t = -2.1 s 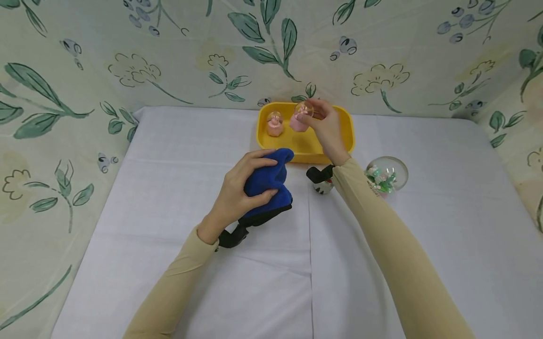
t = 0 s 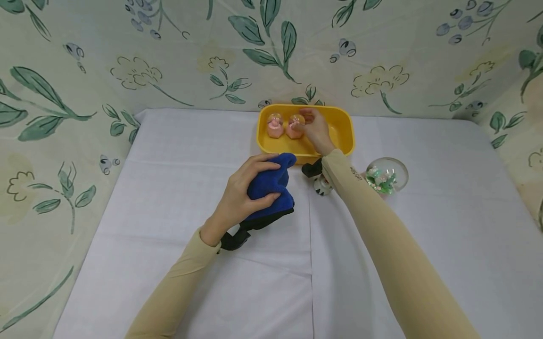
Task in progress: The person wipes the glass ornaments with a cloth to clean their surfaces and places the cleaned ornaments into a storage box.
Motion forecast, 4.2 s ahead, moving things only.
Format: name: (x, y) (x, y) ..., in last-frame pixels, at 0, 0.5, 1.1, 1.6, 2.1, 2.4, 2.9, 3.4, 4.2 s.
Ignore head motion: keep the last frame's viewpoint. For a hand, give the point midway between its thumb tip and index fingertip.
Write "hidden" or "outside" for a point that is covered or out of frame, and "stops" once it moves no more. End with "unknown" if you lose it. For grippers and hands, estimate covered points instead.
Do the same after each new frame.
white-based Santa snow globe: (323, 186) (323, 186) (323, 186) (323, 186) (323, 186) (323, 186) (327, 182) (326, 182) (340, 173)
right hand: (302, 117) (312, 99) (351, 102) (349, 143) (343, 169) (339, 177) (334, 180) (330, 185) (341, 178)

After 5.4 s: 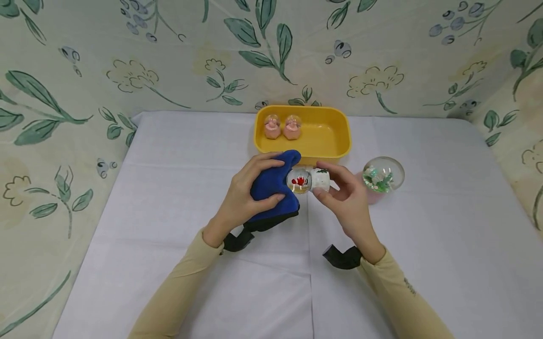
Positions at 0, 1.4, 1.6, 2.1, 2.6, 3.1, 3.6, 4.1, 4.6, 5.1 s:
blue cleaning cloth: (273, 189) (284, 192) (285, 193) (282, 195) (281, 194) (278, 197) (281, 196) (273, 195) (278, 197) (273, 196)
white-based Santa snow globe: (308, 181) (300, 189) (301, 189) (299, 191) (298, 190) (296, 192) (298, 193) (291, 189) (295, 193) (290, 188)
left hand: (287, 181) (300, 194) (300, 194) (297, 193) (296, 194) (294, 189) (296, 195) (285, 185) (290, 193) (285, 185)
right hand: (321, 177) (314, 185) (315, 184) (314, 194) (312, 184) (312, 194) (313, 185) (307, 191) (310, 188) (306, 187)

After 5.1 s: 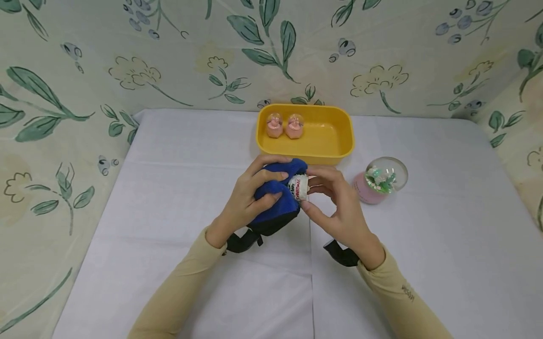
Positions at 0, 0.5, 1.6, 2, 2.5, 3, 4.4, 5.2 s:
white-based Santa snow globe: (294, 187) (295, 189) (295, 189) (294, 188) (295, 190) (300, 198) (301, 194) (306, 187)
left hand: (288, 185) (291, 188) (290, 189) (289, 188) (289, 188) (298, 202) (298, 198) (287, 183)

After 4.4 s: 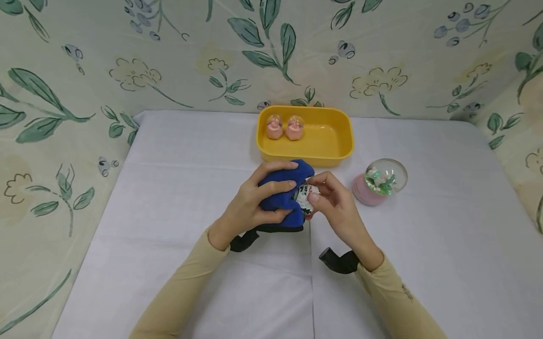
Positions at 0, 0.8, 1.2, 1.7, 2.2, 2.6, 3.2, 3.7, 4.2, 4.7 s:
blue cleaning cloth: (283, 196) (275, 190) (271, 188) (271, 190) (275, 189) (277, 190) (282, 197) (287, 195) (280, 194) (284, 196)
white-based Santa snow globe: (301, 195) (306, 188) (314, 185) (323, 183) (315, 185) (308, 184) (306, 195) (308, 193) (303, 187) (306, 193)
left hand: (298, 199) (287, 184) (278, 180) (278, 181) (284, 183) (288, 184) (300, 188) (303, 196) (294, 186) (300, 197)
right hand: (311, 191) (316, 192) (318, 185) (323, 182) (323, 182) (321, 185) (313, 202) (318, 192) stops

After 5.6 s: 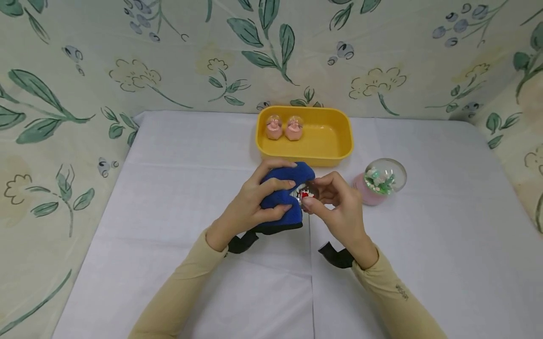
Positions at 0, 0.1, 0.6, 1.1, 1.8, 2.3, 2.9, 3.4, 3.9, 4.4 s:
left hand: (296, 195) (295, 196) (289, 187) (296, 197) (294, 194) (291, 188) (296, 196) (288, 186) (296, 194) (287, 184)

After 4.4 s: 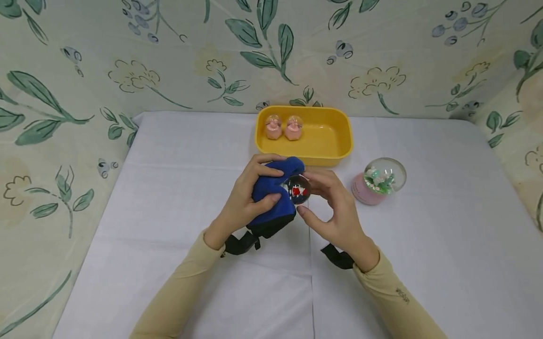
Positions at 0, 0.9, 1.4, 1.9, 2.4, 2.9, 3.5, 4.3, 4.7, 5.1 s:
blue cleaning cloth: (273, 196) (283, 198) (287, 195) (287, 194) (281, 189) (273, 188) (268, 187) stops
white-based Santa snow globe: (295, 188) (304, 195) (305, 193) (305, 188) (310, 181) (315, 178) (327, 155) (323, 130) (320, 126) (318, 128)
left hand: (286, 184) (298, 199) (300, 199) (298, 195) (292, 187) (287, 186) (280, 184) stops
right hand: (307, 191) (314, 198) (315, 188) (311, 184) (322, 174) (326, 168) (336, 145) (331, 117) (328, 114) (325, 116)

